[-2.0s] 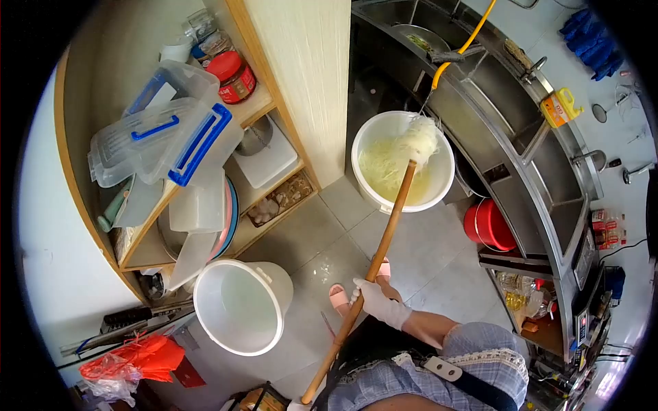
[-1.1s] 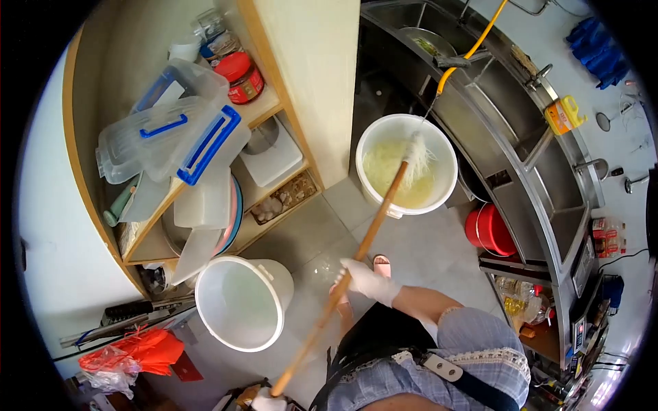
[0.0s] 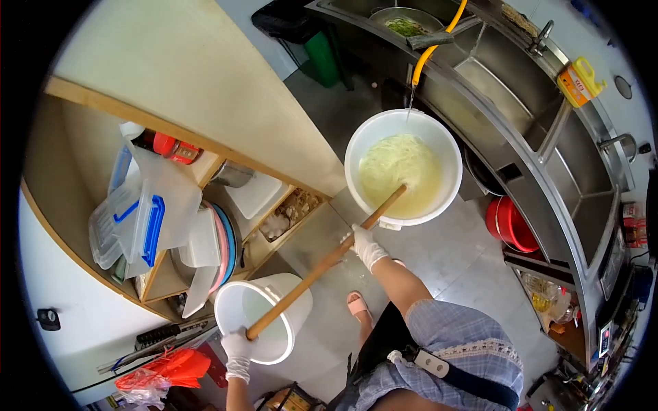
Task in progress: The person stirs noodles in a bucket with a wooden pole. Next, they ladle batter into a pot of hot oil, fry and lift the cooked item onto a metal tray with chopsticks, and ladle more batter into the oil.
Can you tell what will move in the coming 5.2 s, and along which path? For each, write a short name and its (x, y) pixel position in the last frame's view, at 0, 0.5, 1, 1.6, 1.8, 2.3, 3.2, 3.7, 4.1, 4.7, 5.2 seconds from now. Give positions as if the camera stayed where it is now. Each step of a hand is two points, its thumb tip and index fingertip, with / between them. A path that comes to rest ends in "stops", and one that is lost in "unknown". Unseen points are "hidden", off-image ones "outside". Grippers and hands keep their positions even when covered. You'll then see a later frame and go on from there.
long wooden pole: (327, 263) (375, 265) (373, 271) (328, 273) (295, 278) (332, 241) (325, 239) (330, 240) (317, 240) (313, 252) (345, 270)
left hand: (253, 334)/(245, 335) (318, 378)/(314, 377) (312, 397)/(311, 397) outside (157, 410)/(146, 410) (262, 321)/(259, 321) (139, 405)/(136, 396) (290, 327)/(273, 308) (285, 306)/(291, 273) (220, 311)/(209, 306) (287, 364)/(281, 363)
right hand: (351, 225)/(352, 227) (356, 265)/(358, 270) (332, 312)/(336, 315) (302, 286)/(304, 292) (301, 256)/(298, 267) (384, 235)/(379, 240) (410, 245)/(405, 249) (373, 224)/(370, 231) (364, 211)/(363, 213) (328, 233)/(327, 235) (335, 265)/(336, 272)

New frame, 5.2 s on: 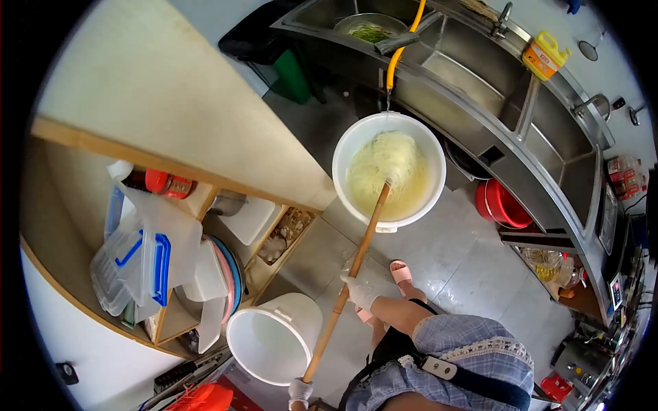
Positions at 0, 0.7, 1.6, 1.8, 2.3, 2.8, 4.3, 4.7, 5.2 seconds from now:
long wooden pole: (350, 279) (378, 287) (383, 289) (383, 289) (358, 291) hidden (373, 272) (382, 287) (362, 293)
left hand: (312, 381)/(306, 380) (343, 400)/(339, 402) outside outside outside unknown
right hand: (341, 275)/(343, 281) (356, 300)/(358, 304) (343, 326)/(345, 333) (343, 327)/(346, 331) (328, 300)/(333, 304) unknown

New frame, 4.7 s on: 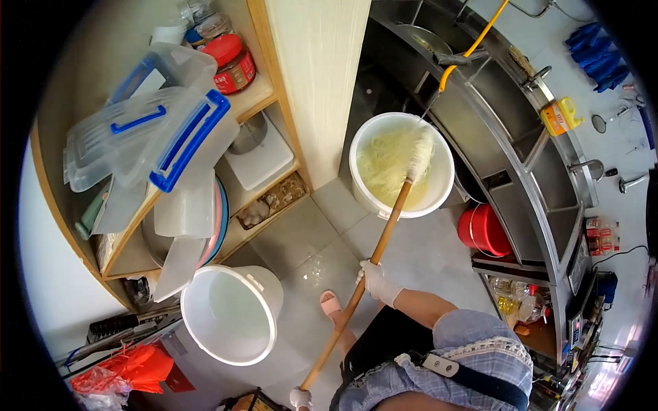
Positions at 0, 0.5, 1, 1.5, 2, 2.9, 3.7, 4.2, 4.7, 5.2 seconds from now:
long wooden pole: (367, 275) (356, 274) (348, 265) (378, 211) (365, 249) (357, 243) stops
left hand: (308, 390)/(304, 389) (279, 410)/(277, 409) (271, 387)/(270, 396) unknown
right hand: (362, 265)/(364, 265) (350, 258)/(352, 263) (378, 207)/(380, 215) (384, 166)/(382, 178) (398, 179)/(393, 190) (446, 227)/(435, 230) (421, 250)/(415, 249) (414, 277)/(412, 274) unknown

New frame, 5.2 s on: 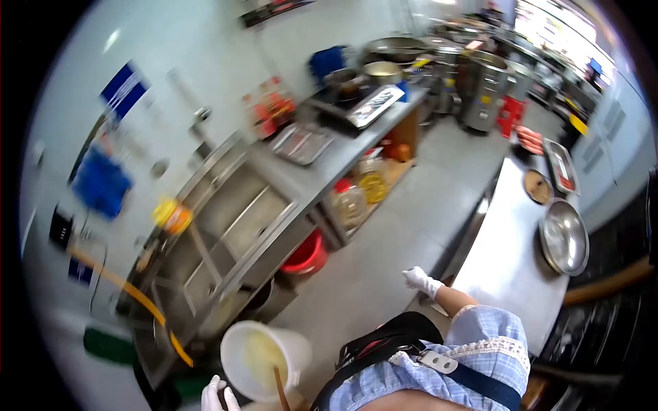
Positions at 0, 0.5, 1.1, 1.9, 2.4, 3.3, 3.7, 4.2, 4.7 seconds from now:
steel ladle: hidden (195, 98) (195, 98) (195, 98) (195, 98) (195, 98) (195, 98) (187, 96) (238, 60)
left hand: (226, 389)/(218, 379) (283, 202)/(283, 197) (352, 119)/(353, 116) (384, 66)/(384, 65) (394, 60)/(392, 64) (343, 61)/(338, 62) (225, 100)/(221, 104) (196, 103)/(190, 109) (243, 73)/(245, 75)
right hand: (401, 272)/(404, 277) (414, 183)/(417, 191) (439, 123)/(443, 128) outside outside (450, 58)/(449, 58) (399, 72)/(397, 74) (413, 56)/(414, 59) (421, 22)/(419, 23)

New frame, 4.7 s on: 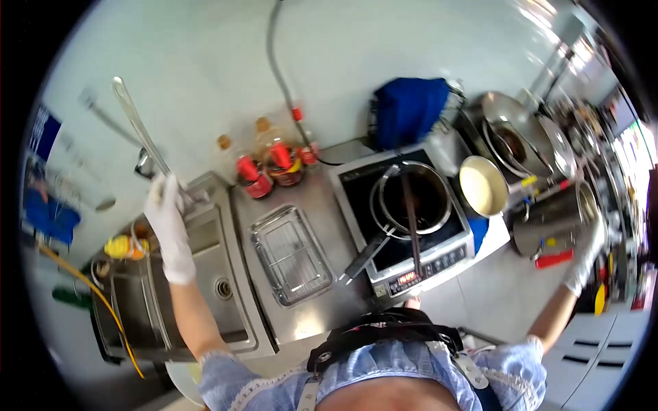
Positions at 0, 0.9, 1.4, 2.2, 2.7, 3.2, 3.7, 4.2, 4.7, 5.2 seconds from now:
steel ladle: (152, 149) (550, 190) (500, 199) (510, 185) (501, 194) (508, 194) (518, 200) (527, 211) (532, 218) (538, 216)
long dark chopsticks: (409, 214) (409, 214) (403, 190) (342, 214) (366, 227) (327, 258) (335, 250) (333, 253) (327, 255) (319, 265)
left hand: (172, 174)/(178, 178) (410, 241)/(386, 237) (415, 247)/(412, 250) (361, 271)/(357, 268) (388, 282)/(383, 277) (371, 302)/(364, 296) (379, 299)/(375, 292) (375, 303)/(372, 295) (370, 305)/(366, 298) (363, 310)/(360, 303)
right hand: (597, 212)/(592, 201) (559, 195)/(555, 192) (500, 207)/(497, 204) (513, 194)/(512, 190) (500, 197)/(498, 194) (514, 190)/(510, 190) (526, 196)/(522, 197) (534, 205)/(529, 207) (541, 214)/(536, 214) (545, 211)/(541, 212)

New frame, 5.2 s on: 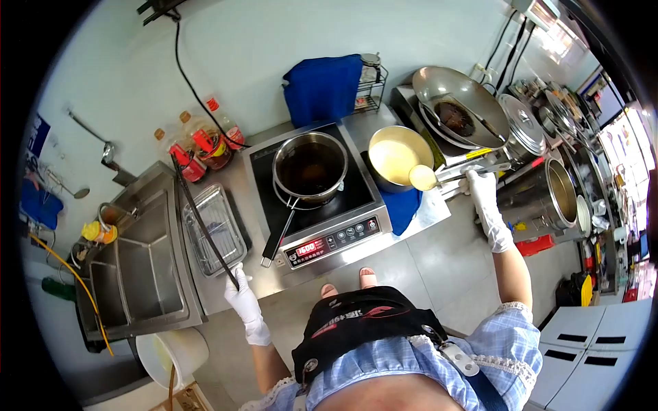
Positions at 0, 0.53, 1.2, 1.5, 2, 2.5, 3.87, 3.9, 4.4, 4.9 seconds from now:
steel ladle: (458, 177) (403, 138) (331, 135) (330, 137) (331, 137) (330, 137) (323, 131) stops
long dark chopsticks: (200, 224) (192, 248) (186, 279) (185, 279) (188, 278) hidden (183, 288) (183, 288) (201, 315) (203, 314)
left hand: (239, 270)/(240, 264) (232, 286)/(233, 281) (228, 310)/(229, 305) stops
right hand: (469, 171)/(463, 173) (421, 123)/(413, 126) (341, 122)/(335, 125) (340, 124)/(335, 129) (342, 126)/(336, 129) (340, 125)/(334, 128) (332, 119)/(326, 123) (332, 118)/(326, 123) (333, 120)/(327, 125) (337, 119)/(331, 124)

